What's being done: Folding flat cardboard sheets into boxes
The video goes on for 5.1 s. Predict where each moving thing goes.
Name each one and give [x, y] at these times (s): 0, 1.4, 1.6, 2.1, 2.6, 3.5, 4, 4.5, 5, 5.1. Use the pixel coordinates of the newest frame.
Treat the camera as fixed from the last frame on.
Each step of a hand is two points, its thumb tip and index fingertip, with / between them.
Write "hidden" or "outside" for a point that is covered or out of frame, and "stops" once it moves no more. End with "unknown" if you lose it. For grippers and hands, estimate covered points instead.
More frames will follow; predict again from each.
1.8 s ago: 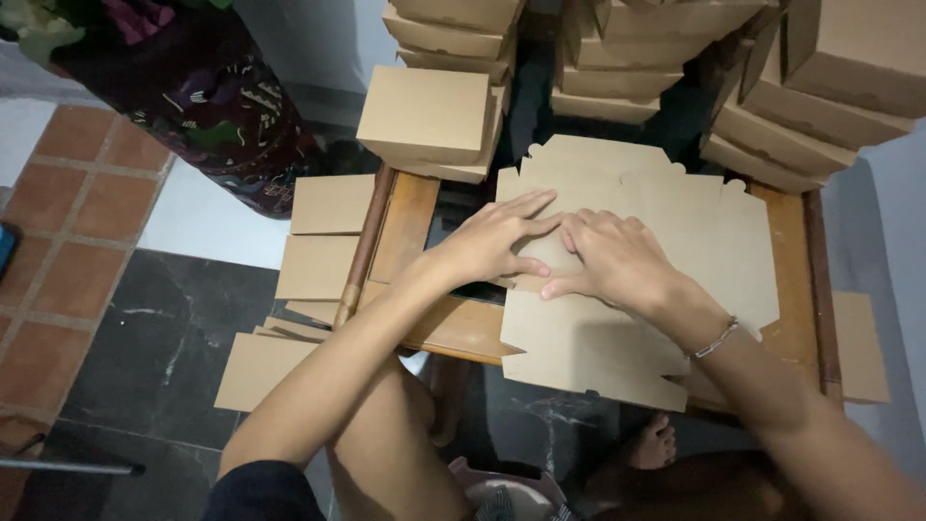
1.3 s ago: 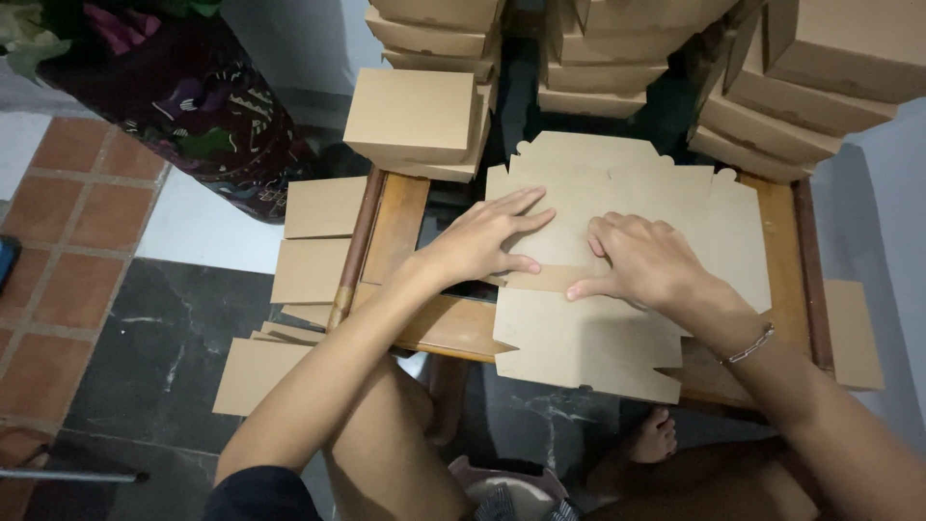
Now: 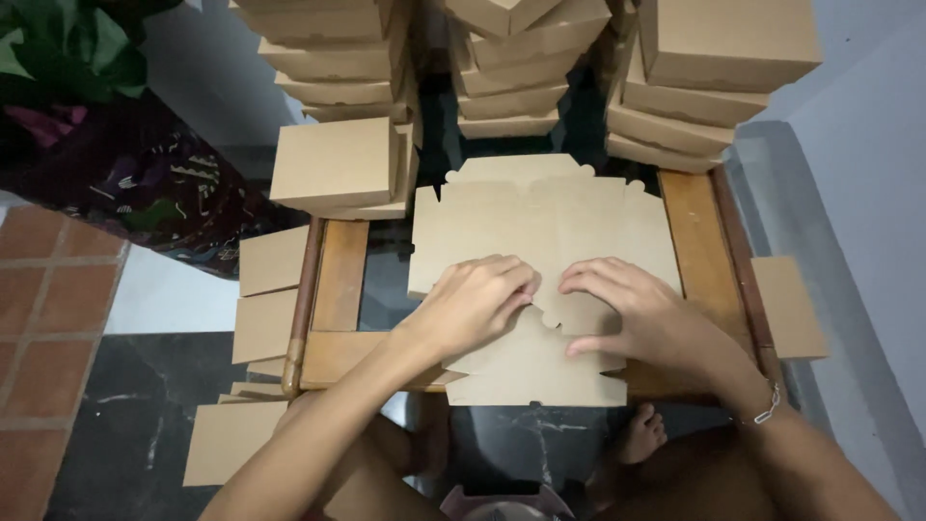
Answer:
left hand: [531, 301]/[521, 303] [527, 317]/[520, 313] [526, 315]/[520, 311] [521, 320]/[514, 309] [506, 318]/[523, 284] [509, 315]/[517, 297] [507, 322]/[518, 300] [509, 321]/[518, 301] stops
right hand: [566, 359]/[561, 296] [547, 315]/[545, 306] [545, 312]/[545, 306] [539, 300]/[547, 306] [535, 296]/[547, 297] [540, 307]/[563, 278] [521, 314]/[546, 277] [520, 313]/[544, 278] [536, 307]/[566, 281] [546, 304]/[573, 277]

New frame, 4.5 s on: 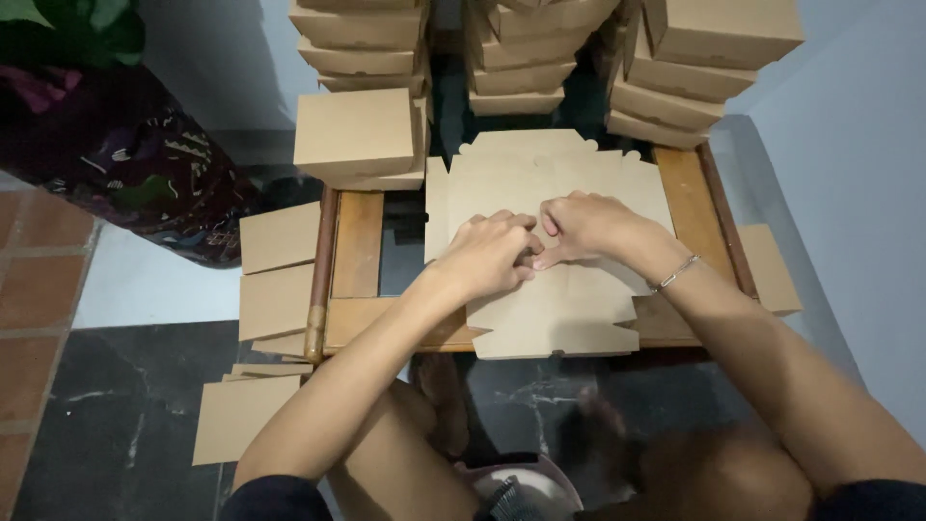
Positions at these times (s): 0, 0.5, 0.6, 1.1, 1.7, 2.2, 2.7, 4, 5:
flat die-cut cardboard box sheet: [550, 216] [553, 212] [552, 213] [552, 211] [557, 206] [558, 202] [564, 201] [488, 242] [497, 240]
left hand: [529, 278]/[536, 260] [532, 271]/[537, 257] [531, 271]/[536, 254] [533, 274]/[538, 256] [542, 275]/[541, 254] [479, 191]/[459, 188] [463, 204]/[474, 188] [554, 337]/[541, 266] [513, 270]/[518, 277]
right hand: [538, 272]/[558, 240] [554, 265]/[580, 240] [563, 262]/[587, 237] [562, 266]/[573, 243] [543, 272]/[568, 247] [566, 264]/[581, 247] [568, 263]/[585, 248] [600, 237]/[597, 232] [582, 305]/[576, 260]

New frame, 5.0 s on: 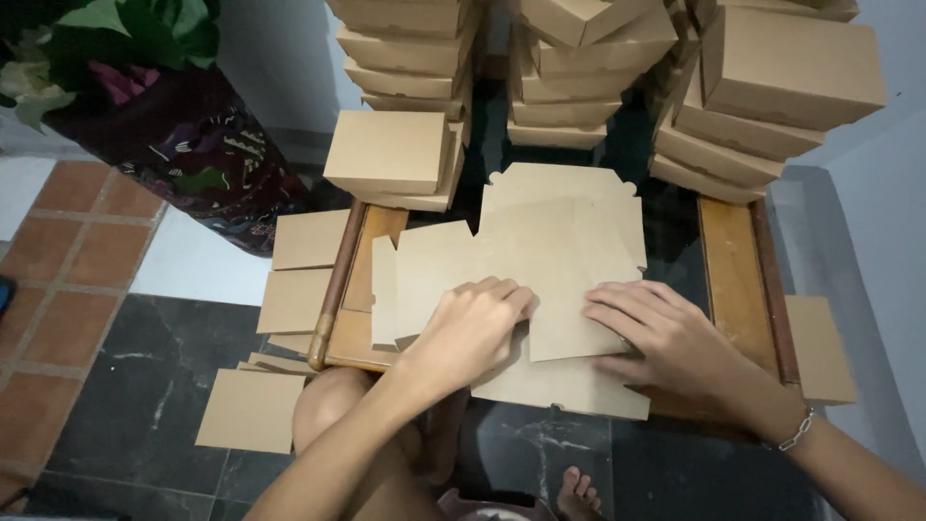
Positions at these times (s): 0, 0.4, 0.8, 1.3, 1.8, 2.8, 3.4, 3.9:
left hand: [517, 314]/[522, 321] [563, 377]/[548, 336] [546, 359]/[552, 337] [534, 335]/[539, 339] [548, 339]/[548, 338] [550, 314]/[546, 291] [527, 321]/[533, 269] [526, 321]/[531, 271]
right hand: [589, 361]/[587, 313] [597, 345]/[591, 321] [601, 347]/[596, 334] [618, 339]/[603, 325] [587, 341]/[584, 335] [578, 311]/[579, 274] [588, 320]/[587, 270] [559, 324]/[566, 274]

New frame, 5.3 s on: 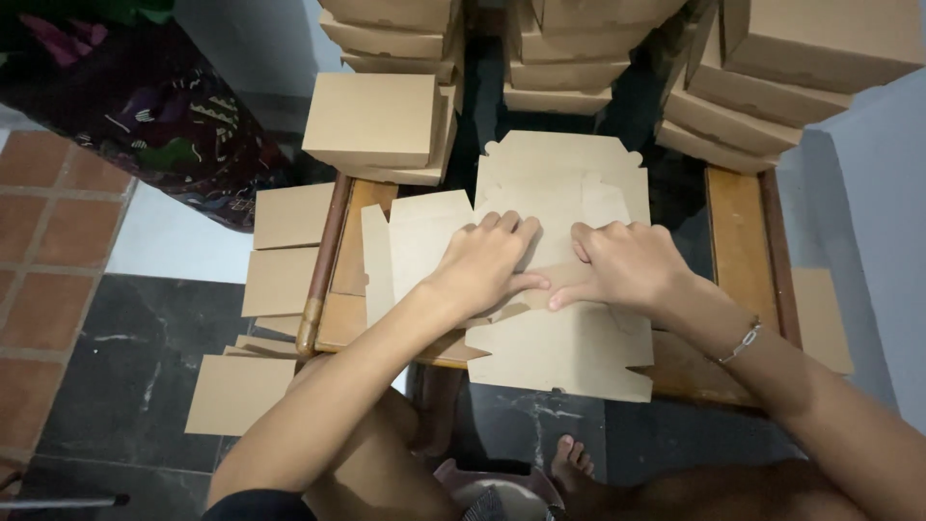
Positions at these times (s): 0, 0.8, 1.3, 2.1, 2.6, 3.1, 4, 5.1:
flat die-cut cardboard box sheet: [495, 249] [495, 249] [496, 248] [494, 249] [495, 251] [497, 252] [500, 253] [486, 270]
left hand: [537, 286]/[527, 240] [539, 288]/[525, 242] [543, 288]/[525, 241] [544, 288]/[524, 239] [532, 287]/[528, 239] [536, 290]/[525, 243] [543, 287]/[542, 285] [557, 304]/[601, 294]
right hand: [553, 310]/[595, 263] [592, 298]/[636, 263] [608, 304]/[622, 301] [628, 302]/[565, 304] [571, 296]/[548, 316] [595, 285]/[552, 313] [642, 333]/[636, 279] [615, 318]/[605, 301]

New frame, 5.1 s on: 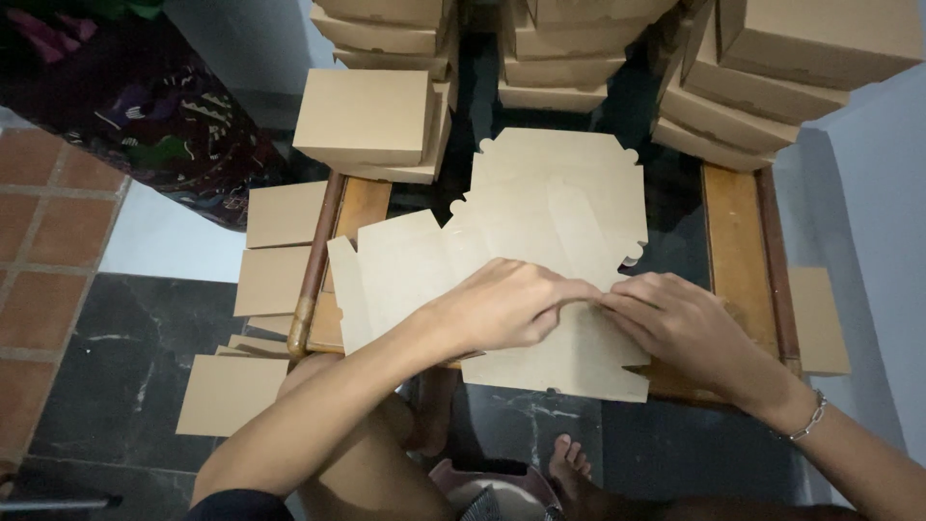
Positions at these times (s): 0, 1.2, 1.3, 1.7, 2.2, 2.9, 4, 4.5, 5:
left hand: [551, 304]/[597, 294] [562, 309]/[586, 300] [559, 309]/[583, 298] [563, 320]/[591, 297] [563, 316]/[587, 301] [542, 339]/[585, 311] [536, 338]/[581, 300] [539, 340]/[589, 293] [544, 344]/[590, 310]
right hand: [611, 318]/[601, 301] [606, 285]/[600, 252] [607, 284]/[602, 250] [611, 288]/[609, 246] [621, 301]/[639, 238] [600, 324]/[630, 222] [571, 321]/[566, 205] [574, 321]/[591, 209] [599, 322]/[620, 220]

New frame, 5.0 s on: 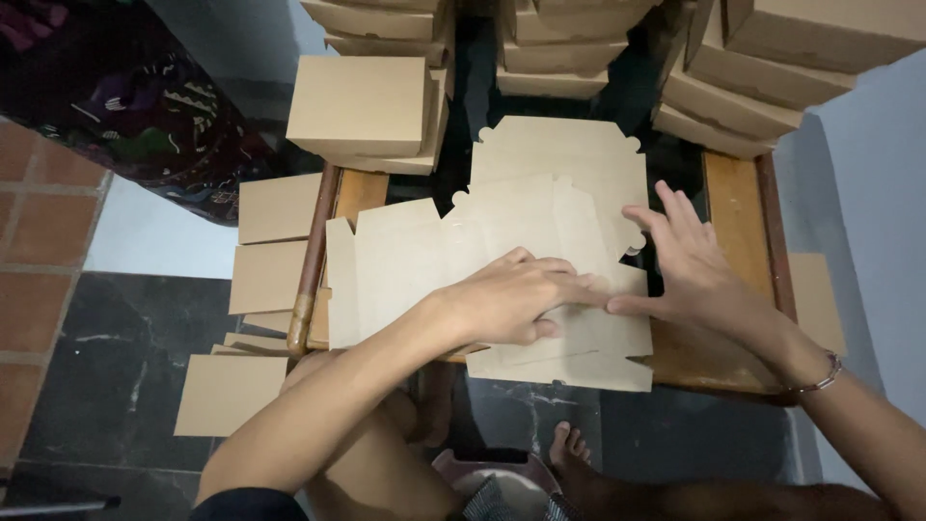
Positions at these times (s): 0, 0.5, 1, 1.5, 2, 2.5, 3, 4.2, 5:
flat die-cut cardboard box sheet: [470, 263] [473, 269] [474, 264] [476, 261] [472, 261] [472, 261] [470, 260] [474, 264] [504, 268]
left hand: [550, 336]/[596, 301] [613, 312]/[619, 244] [612, 310]/[617, 228] [605, 309]/[610, 220] [611, 310]/[609, 220] [605, 312]/[604, 223] [581, 311]/[586, 218] [573, 303]/[579, 226] [552, 216]/[531, 166]
right hand: [604, 312]/[623, 208] [619, 311]/[636, 219] [618, 305]/[644, 223] [616, 311]/[639, 224] [605, 292]/[633, 218] [605, 292]/[630, 218] [605, 293]/[631, 221] [597, 302]/[596, 271] [660, 295]/[657, 295]

